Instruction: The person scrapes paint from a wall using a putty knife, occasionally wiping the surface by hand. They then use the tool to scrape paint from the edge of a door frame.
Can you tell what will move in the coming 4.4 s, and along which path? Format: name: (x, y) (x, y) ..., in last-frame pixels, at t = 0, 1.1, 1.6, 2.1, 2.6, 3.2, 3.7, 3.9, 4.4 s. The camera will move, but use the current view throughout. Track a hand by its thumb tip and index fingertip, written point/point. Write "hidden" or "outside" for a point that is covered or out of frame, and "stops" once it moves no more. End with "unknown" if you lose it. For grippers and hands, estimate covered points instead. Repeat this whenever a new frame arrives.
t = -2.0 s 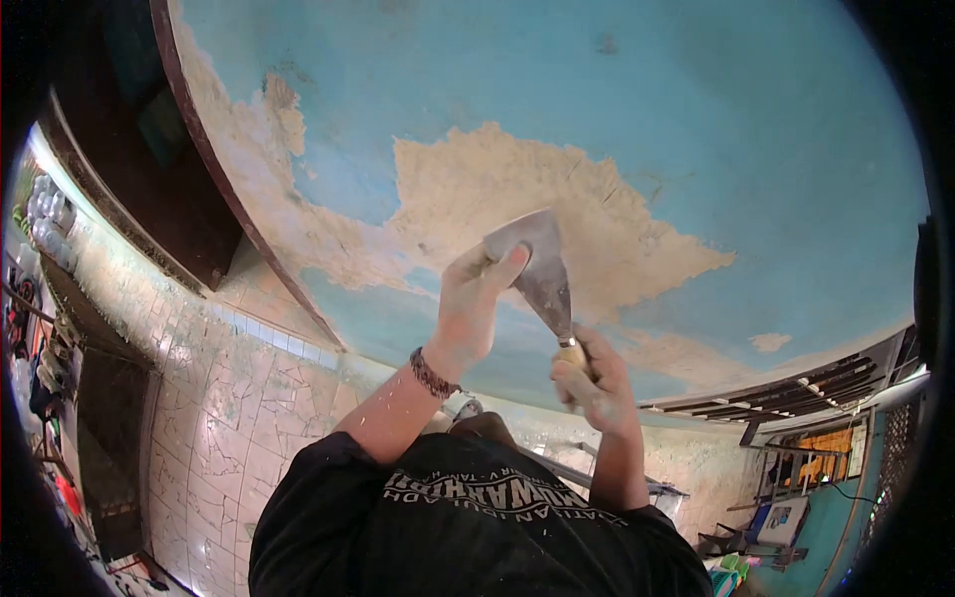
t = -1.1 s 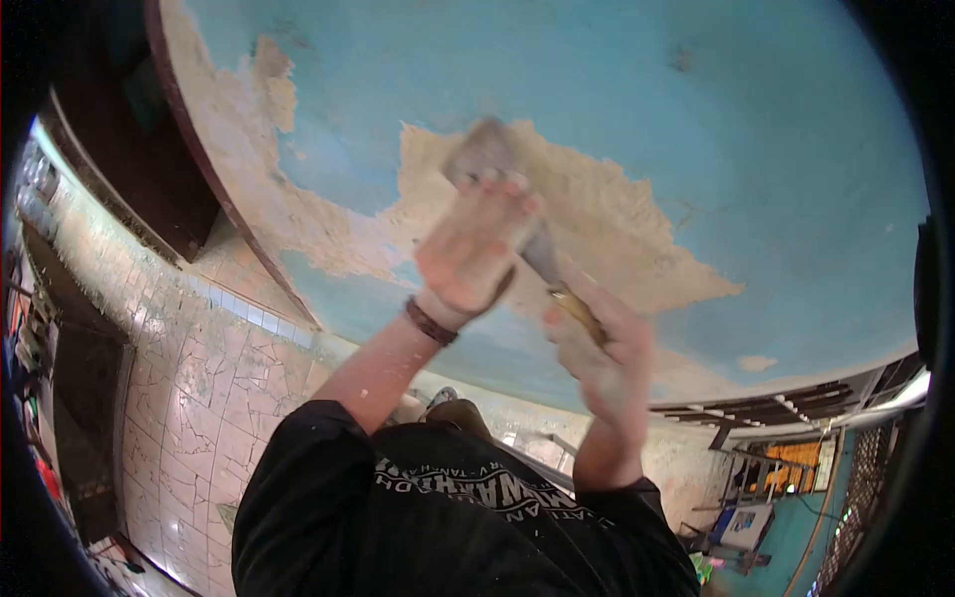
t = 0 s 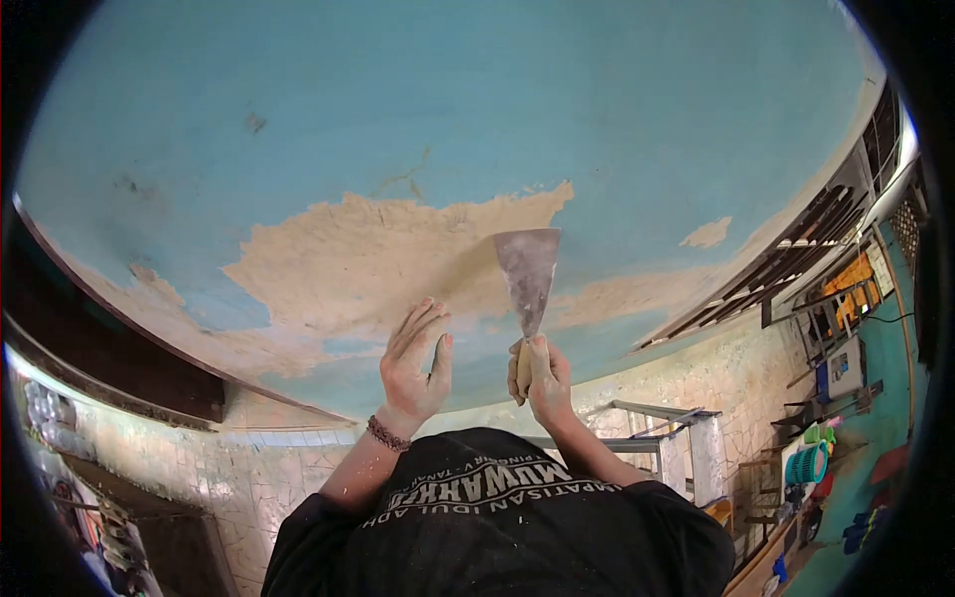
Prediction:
metal putty knife with wooden handle: (530, 303) (465, 313) (507, 271) (510, 262) (542, 253) (537, 262) (535, 262) (503, 267) (512, 288)
left hand: (448, 334)/(448, 317) (450, 365)/(436, 341) (490, 352)/(455, 352) (491, 372)/(468, 364) (520, 330)/(483, 346) (538, 366)/(484, 380) (540, 353)/(486, 374) (460, 327)/(428, 352) (476, 363)/(461, 350)
right hand: (541, 334)/(514, 351) (483, 297)/(469, 310) (523, 259)/(494, 266) (526, 248)/(498, 268) (542, 241)/(514, 247) (540, 245)/(509, 261) (548, 242)/(520, 263) (528, 243)/(499, 256) (529, 260)/(509, 277)

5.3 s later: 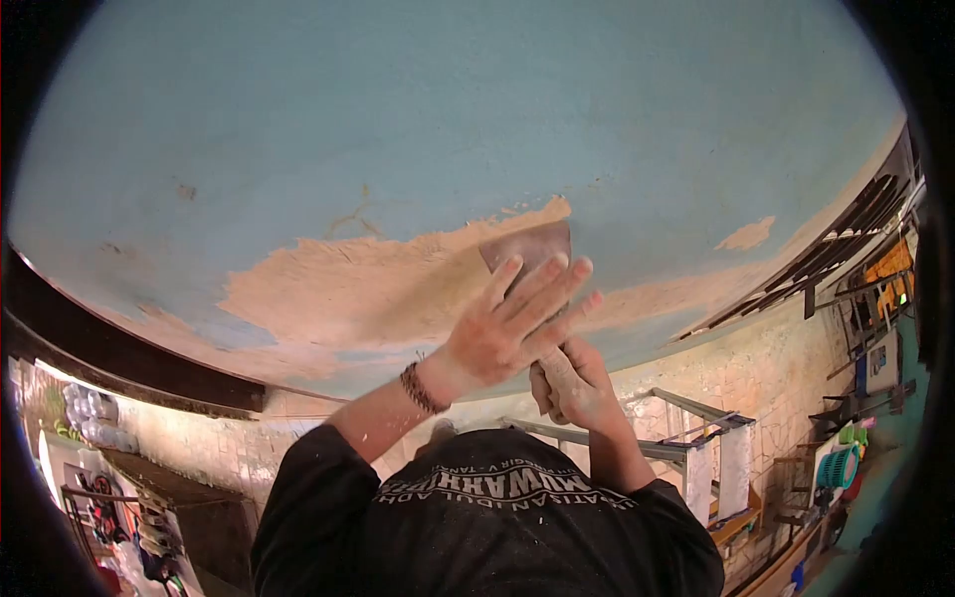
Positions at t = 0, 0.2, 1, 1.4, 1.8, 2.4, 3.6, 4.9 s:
metal putty knife with wooden handle: (546, 316) (555, 320) (550, 315) (543, 314) (541, 323) (541, 296) (502, 308) (453, 344)
left hand: (553, 327)/(588, 291) (543, 308)/(570, 268) (537, 296)/(568, 263) (539, 300)/(565, 255) (542, 315)/(568, 278) (555, 296)/(582, 261) (505, 298)/(531, 267) (456, 343)/(482, 316)
right hand: (542, 344)/(534, 360) (563, 378)/(547, 331) (557, 375)/(560, 306) (548, 376)/(549, 307) (546, 385)/(544, 323) (548, 359)/(539, 294) (510, 367)/(504, 304) (453, 395)/(462, 338)

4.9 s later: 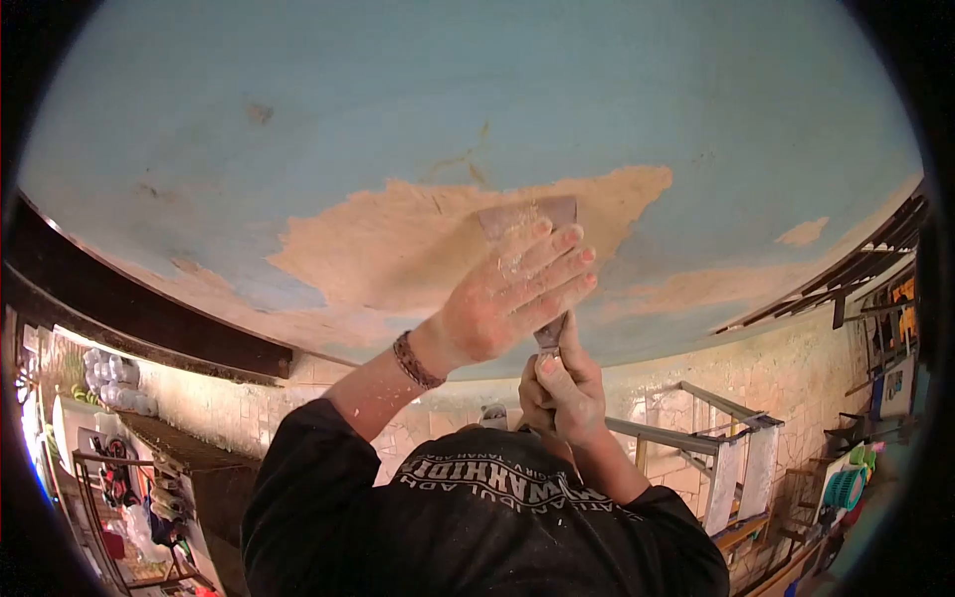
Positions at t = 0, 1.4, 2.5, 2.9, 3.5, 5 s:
metal putty knife with wooden handle: (546, 310) (487, 301) (440, 294) (402, 304) (341, 278) (303, 304)
left hand: (553, 309)/(586, 281) (489, 293)/(524, 266) (431, 290)/(459, 275) (403, 293)/(423, 282) (311, 262)/(313, 242) (295, 312)/(271, 286)
right hand: (540, 366)/(547, 306) (490, 344)/(497, 287) (448, 349)/(462, 281) (415, 346)/(425, 281) (366, 335)/(373, 287) (332, 357)/(328, 320)

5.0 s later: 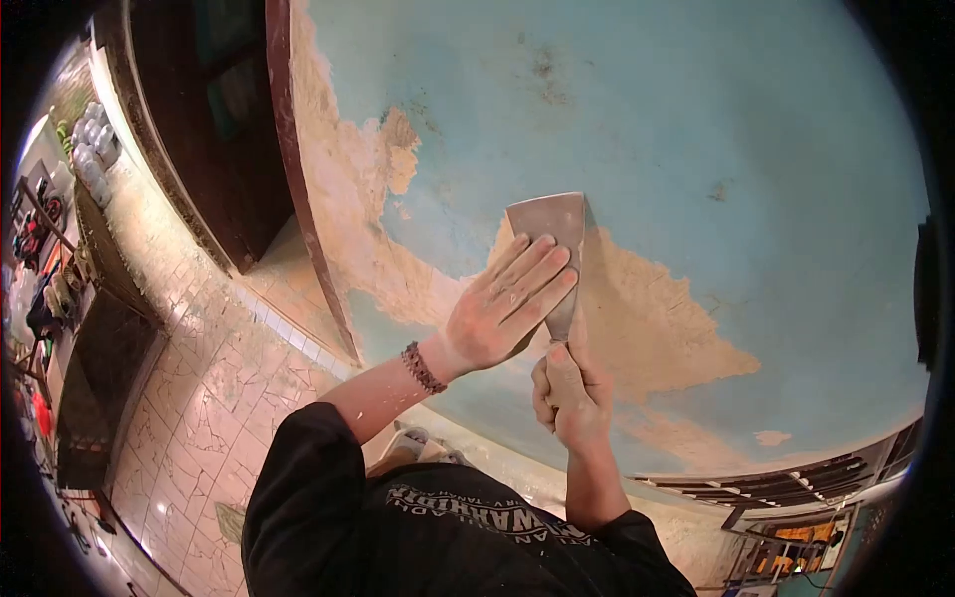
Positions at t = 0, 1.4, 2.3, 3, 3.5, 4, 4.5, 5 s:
metal putty knife with wooden handle: (558, 298) outside outside hidden hidden hidden hidden hidden
left hand: (537, 296)/(570, 270) outside (325, 43)/(313, 11) unknown
right hand: (550, 357)/(544, 320) (397, 6)/outside (573, 155)/(625, 82) (830, 325)/(854, 315) unknown

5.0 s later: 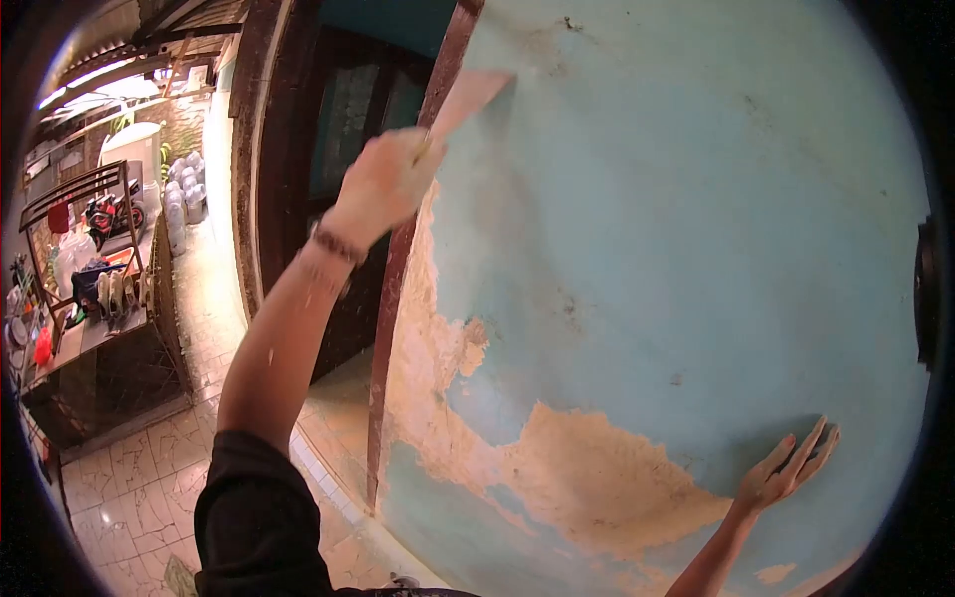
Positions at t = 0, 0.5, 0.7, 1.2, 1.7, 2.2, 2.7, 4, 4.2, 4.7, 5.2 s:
metal putty knife with wooden handle: (448, 119) (418, 187) (414, 177) (407, 224) (419, 210) (412, 251) (421, 185) (447, 93) (422, 266) (419, 369) (405, 269)
left hand: (443, 146)/(421, 164) (410, 217)/(393, 231) (404, 207)/(388, 221) (402, 246)/(389, 256) (409, 254)/(398, 258) (403, 272)/(384, 279) (411, 222)/(392, 231) (441, 131)/(420, 152) (422, 297)/(407, 302) (427, 416)/(414, 412) (388, 313)/(372, 295)

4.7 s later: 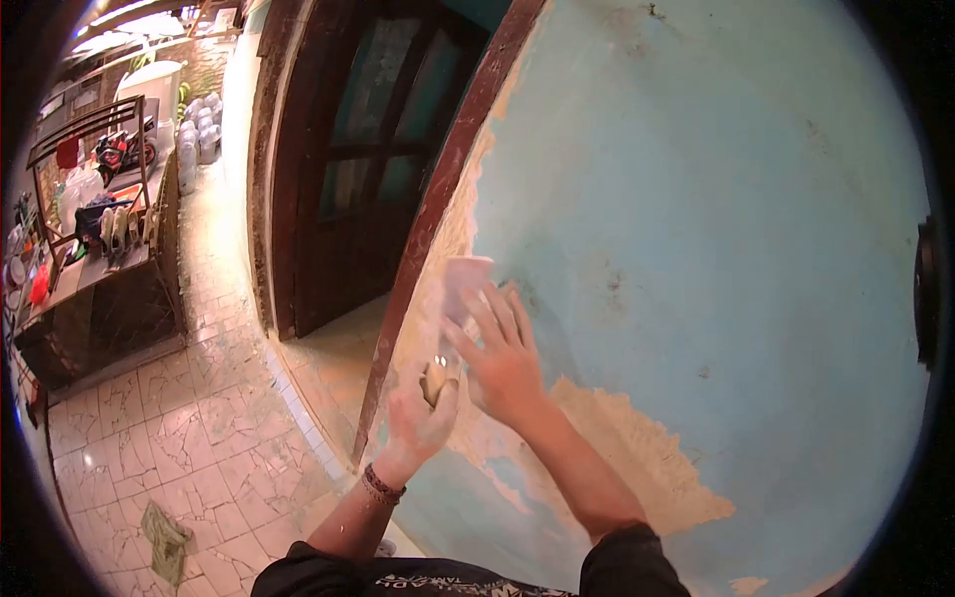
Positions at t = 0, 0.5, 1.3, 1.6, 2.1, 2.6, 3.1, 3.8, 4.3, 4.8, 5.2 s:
metal putty knife with wooden handle: (452, 328) (452, 220) (446, 177) (455, 169) (445, 194) (468, 174) (441, 235) (433, 254) (426, 283) (438, 287) (433, 317)
left hand: (453, 379)/(439, 374) (428, 264)/(415, 243) (400, 183)/(390, 204) (403, 176)/(393, 196) (399, 193)/(387, 216) (421, 182)/(406, 209) (397, 248)/(388, 273) (394, 259)/(384, 282) (387, 283)/(377, 306) (399, 292)/(391, 316) (393, 322)/(385, 344)
right hand: (478, 356)/(457, 323) (429, 222)/(441, 216) (418, 168)/(432, 177) (425, 160)/(437, 169) (424, 178)/(434, 184) (443, 166)/(452, 170) (419, 234)/(426, 234) (416, 243)/(424, 245) (408, 267)/(415, 270) (422, 277)/(425, 274) (413, 311)/(418, 305)

